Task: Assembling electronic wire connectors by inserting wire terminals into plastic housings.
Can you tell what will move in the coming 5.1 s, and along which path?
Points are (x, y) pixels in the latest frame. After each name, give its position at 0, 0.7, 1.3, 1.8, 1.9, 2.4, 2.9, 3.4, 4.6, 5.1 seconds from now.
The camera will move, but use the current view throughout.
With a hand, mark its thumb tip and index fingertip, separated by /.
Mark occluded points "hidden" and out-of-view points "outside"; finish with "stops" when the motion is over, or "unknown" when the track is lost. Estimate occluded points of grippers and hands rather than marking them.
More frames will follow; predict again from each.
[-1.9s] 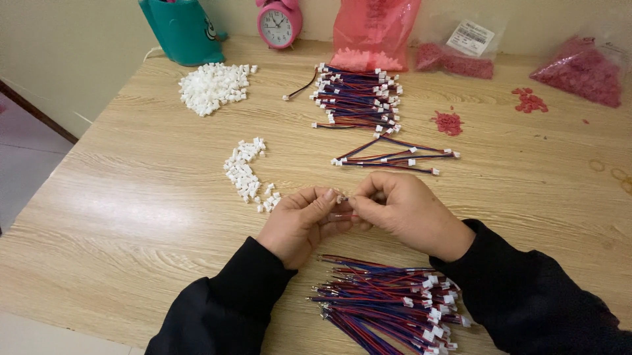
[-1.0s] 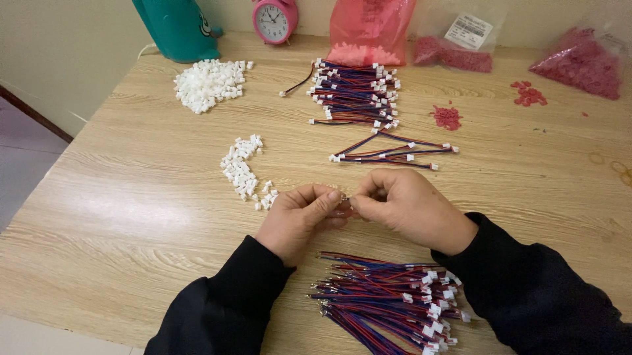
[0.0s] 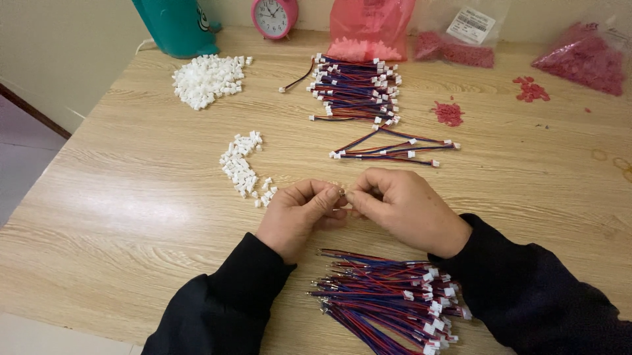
red and blue wire pair: (352, 198) (352, 198) (350, 199) (346, 188) (346, 186) (344, 184) (341, 182) (345, 183) stops
left hand: (338, 189)/(341, 194) (336, 190)/(338, 194) (339, 192)/(342, 194) (331, 180)/(337, 186) (329, 178)/(336, 184) (331, 174)/(338, 173) (330, 175)/(337, 174) (329, 178)/(339, 177) (335, 180)/(340, 179) (336, 180)/(343, 179)
right hand: (353, 196)/(351, 201) (354, 198)/(351, 198) (352, 196)/(350, 200) (351, 189)/(347, 186) (350, 188)/(345, 181) (343, 191)/(341, 189) (344, 192)/(344, 190) (348, 187)/(351, 188) (343, 188)/(349, 191) (343, 187)/(349, 193)

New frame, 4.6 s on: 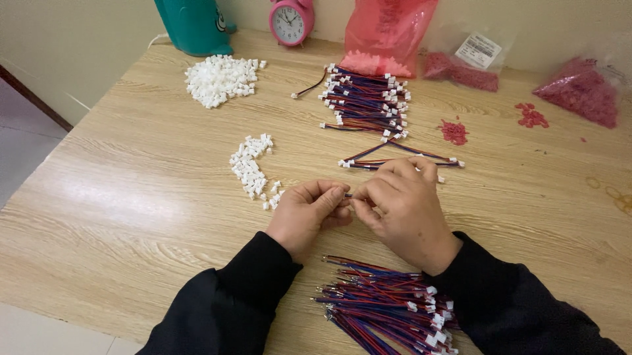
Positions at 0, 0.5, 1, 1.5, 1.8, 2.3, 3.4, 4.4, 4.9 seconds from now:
red and blue wire pair: (354, 197) (354, 196) (376, 174) (391, 148) stops
small white connector housing: (346, 194) (345, 194) (361, 170) (364, 132) stops
red and blue wire pair with white ends: hidden hidden hidden (439, 266) (435, 264) (372, 192) (353, 131) stops
red and blue wire pair: hidden hidden hidden hidden hidden hidden (385, 208) (357, 201) (355, 204)
left hand: (342, 189)/(347, 188) (343, 188)/(350, 188) (343, 195)/(342, 178) (383, 292)/(388, 269) (384, 288)/(385, 268) (398, 354)/(400, 286) (358, 213)/(359, 219) (343, 209)/(344, 199) (342, 203)/(343, 203)
right hand: (354, 197)/(360, 201) (354, 196)/(360, 203) (369, 182)/(375, 179) (428, 238)/(434, 229) (452, 268)/(453, 267) (397, 214)/(399, 214) (407, 219)/(409, 195) (368, 197)/(366, 205) (362, 203)/(361, 207)

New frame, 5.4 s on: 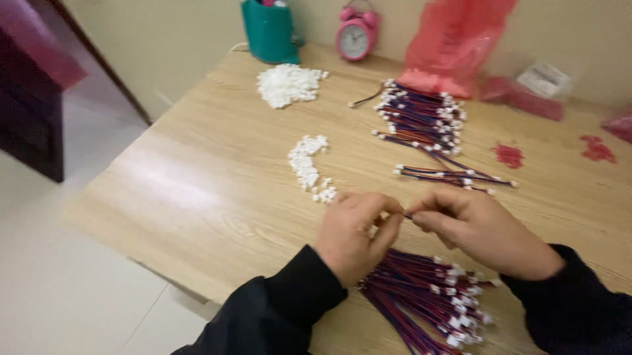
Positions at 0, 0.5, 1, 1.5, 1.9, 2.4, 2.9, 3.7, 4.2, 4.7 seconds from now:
red and blue wire pair: (409, 216) (417, 213) (417, 210) (421, 211) (422, 213) (422, 215) (422, 217) (419, 214) stops
small white connector housing: hidden hidden hidden (394, 195) (399, 203) (400, 207) stops
left hand: (398, 214)/(399, 216) (325, 172)/(323, 170) (333, 178)/(329, 179) (393, 197)/(392, 185) (394, 202)/(398, 195) (394, 205)/(397, 198) stops
right hand: (416, 219)/(406, 221) (411, 209)/(414, 220) (414, 207)/(409, 209) (420, 209)/(415, 211) (421, 209)/(419, 212) (417, 209)/(417, 215) stops

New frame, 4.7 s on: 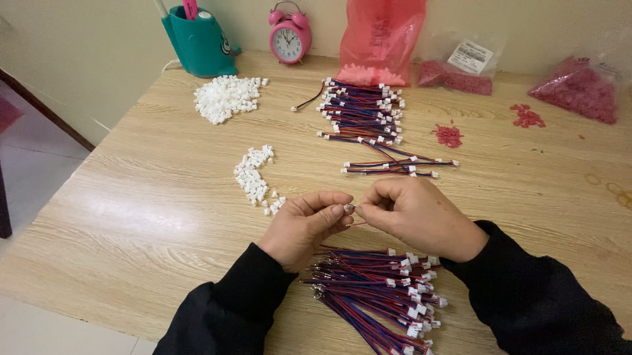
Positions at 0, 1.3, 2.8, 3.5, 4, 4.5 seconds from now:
left hand: (343, 209)/(348, 199) (348, 208)/(347, 195) (344, 205)/(346, 205) (336, 197)/(344, 197) (338, 203)/(344, 196) (340, 204)/(346, 198)

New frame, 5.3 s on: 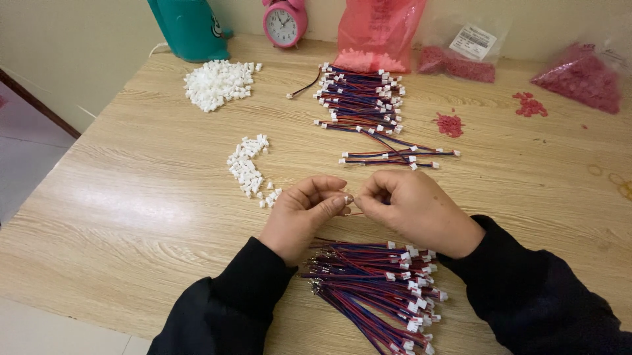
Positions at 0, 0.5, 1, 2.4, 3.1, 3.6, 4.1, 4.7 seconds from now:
red and blue wire pair: (357, 204) (356, 203) (357, 206) (346, 177) (332, 162) (334, 160) (352, 164) (355, 171)
small white connector housing: (348, 199) (345, 196) (347, 199) (341, 174) (328, 160) (321, 155) (340, 159) (342, 167)
left hand: (344, 199)/(344, 183) (343, 195)/(346, 188) (344, 197)/(346, 189) (334, 174)/(341, 165) (324, 161)/(331, 155) (308, 152)/(320, 144) (343, 163)/(341, 153) (350, 173)/(348, 161)
right hand: (359, 200)/(363, 204) (358, 200)/(361, 203) (360, 203)/(360, 204) (345, 181)/(349, 182) (332, 160)/(333, 162) (339, 160)/(340, 163) (355, 165)/(355, 169) (361, 168)/(362, 173)

